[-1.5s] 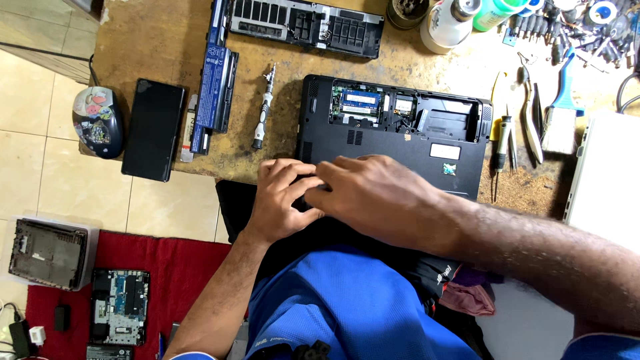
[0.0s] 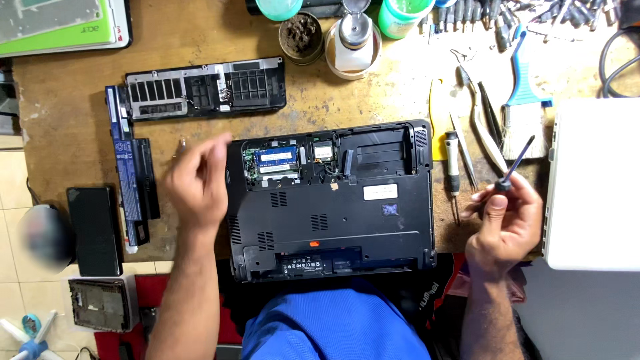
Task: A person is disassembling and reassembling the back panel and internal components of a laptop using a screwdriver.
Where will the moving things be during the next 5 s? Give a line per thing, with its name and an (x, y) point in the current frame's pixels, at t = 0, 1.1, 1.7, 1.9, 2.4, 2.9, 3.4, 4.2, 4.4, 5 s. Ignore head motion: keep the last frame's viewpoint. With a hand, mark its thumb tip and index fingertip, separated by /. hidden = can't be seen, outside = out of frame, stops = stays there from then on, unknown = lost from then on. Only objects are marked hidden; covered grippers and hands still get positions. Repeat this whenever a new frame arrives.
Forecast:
black laptop: (331, 200) (331, 200) (331, 200) (331, 200) (331, 200) (331, 200) (331, 200) (320, 189) (310, 180) (305, 184)
red-handled screwdriver: (503, 186) (541, 183) (529, 172) (539, 176) (530, 182) (490, 223) (477, 299) (450, 269) (449, 244) hidden
left hand: (222, 144)/(226, 134) (210, 176)/(222, 176) (210, 172)/(218, 175) (211, 173)/(220, 175) (211, 169)/(222, 169) (211, 176)/(221, 172) (394, 251)/(396, 250) (424, 268)/(437, 242) (423, 250)/(433, 225) (444, 239)/(455, 231)
right hand: (500, 194)/(504, 180) (519, 179)/(544, 177) (509, 169)/(537, 168) (512, 167)/(542, 170) (506, 169)/(521, 172) (499, 226)/(524, 193) (475, 301)/(484, 299) (456, 274)/(459, 268) (463, 265)/(455, 251) (462, 243)/(440, 233)

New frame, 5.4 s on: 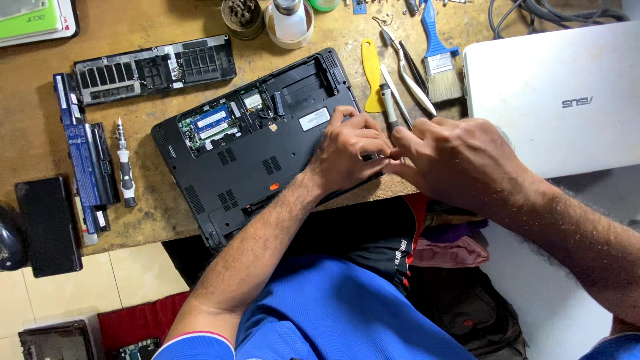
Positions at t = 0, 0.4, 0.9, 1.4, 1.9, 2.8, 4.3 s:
red-handled screwdriver: hidden hidden (408, 151) (406, 161) (403, 166) hidden (400, 168)
left hand: (396, 163)/(396, 156) (392, 158)/(391, 152) (386, 163)/(382, 157) (287, 79)/(282, 89) (157, 62)/(151, 56) (341, 116)/(340, 103) (374, 157)/(386, 152)
right hand: (397, 160)/(393, 138) (396, 156)/(399, 146) (416, 155)/(413, 147) (418, 161)/(415, 160) (402, 176)/(424, 171) (413, 165)/(408, 161) (405, 166)/(394, 151)

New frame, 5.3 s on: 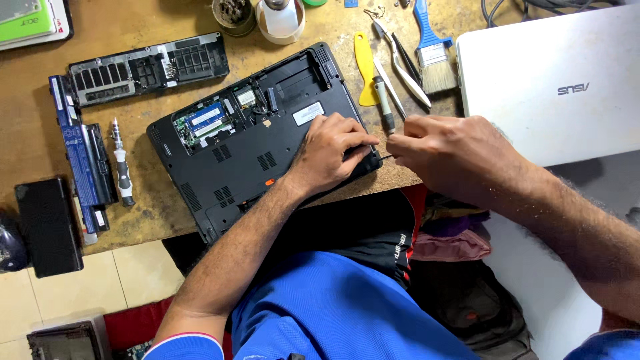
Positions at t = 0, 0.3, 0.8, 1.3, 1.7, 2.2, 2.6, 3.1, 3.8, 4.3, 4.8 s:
black laptop: (262, 142) (262, 142) (274, 144) (274, 144) (274, 144) (264, 145) (276, 156) (287, 157) stops
red-handled screwdriver: (393, 155) (399, 147) (432, 122) (422, 102) (401, 77) stops
left hand: (369, 148)/(379, 143) (381, 163)/(382, 149) (193, 57)/(186, 85) (173, 62)/(169, 62) (174, 110)/(173, 108) (191, 182)/(171, 162) (187, 186)/(179, 163) (97, 189)/(132, 141) (112, 167)/(146, 131) (110, 155)/(145, 129) (114, 154)/(149, 131)
right hand: (400, 156)/(405, 146) (414, 147)/(411, 145) (427, 137)/(423, 113) (424, 108)/(418, 94) (406, 84)/(404, 72) (353, 125)/(350, 111) (356, 164)/(357, 142) (346, 155)/(353, 134) (321, 155)/(333, 129) (324, 150)/(333, 130) (330, 153)/(341, 129)

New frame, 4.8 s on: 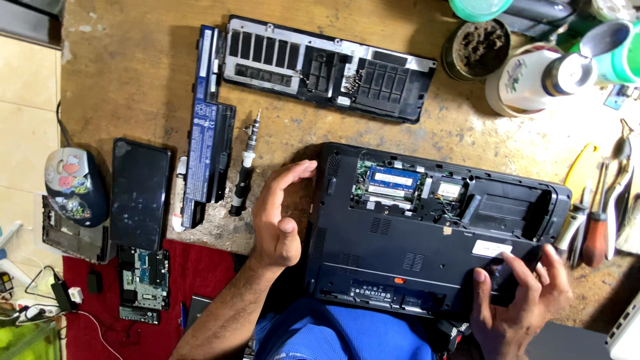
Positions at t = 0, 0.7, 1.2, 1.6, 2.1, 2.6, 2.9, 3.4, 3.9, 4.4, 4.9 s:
black laptop: (433, 235) (433, 235) (433, 235) (433, 235) (433, 235) (433, 235) (433, 235) (433, 235) (433, 235) (433, 235) (418, 234)
small black connector piece: (471, 208) (471, 208) (471, 208) (471, 208) (472, 216) (473, 224) (389, 183) (261, 121) (267, 98) (260, 59) (260, 59)
left hand: (286, 225)/(306, 167) (302, 222)/(310, 162) (303, 228)/(315, 168) (305, 233)/(318, 177) (296, 224)/(309, 173) (312, 216)/(314, 183) (305, 214)/(307, 197) (259, 204)/(273, 199) (239, 205)/(233, 180) (252, 209)/(264, 190) (342, 216)/(313, 181)
right hand: (483, 272)/(512, 256) (487, 270)/(516, 255) (485, 275)/(524, 263) (487, 278)/(525, 268) (459, 226)/(456, 220) (491, 224)/(481, 217) (362, 185)/(357, 185) (271, 141)/(259, 123) (257, 113)/(256, 102) (283, 137)/(282, 102) (511, 275)/(547, 267)

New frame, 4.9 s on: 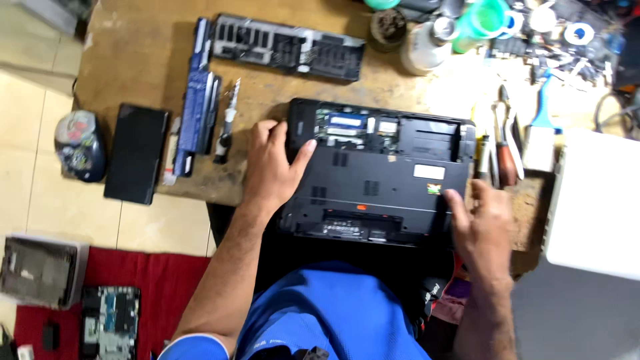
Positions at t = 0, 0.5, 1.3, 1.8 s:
left hand: (311, 142)/(287, 124) (336, 138)/(289, 106) (259, 142)/(282, 140) (301, 148)/(304, 124)
right hand: (450, 190)/(475, 179) (456, 190)/(484, 181) (505, 204)/(493, 163) (441, 188)/(460, 139)

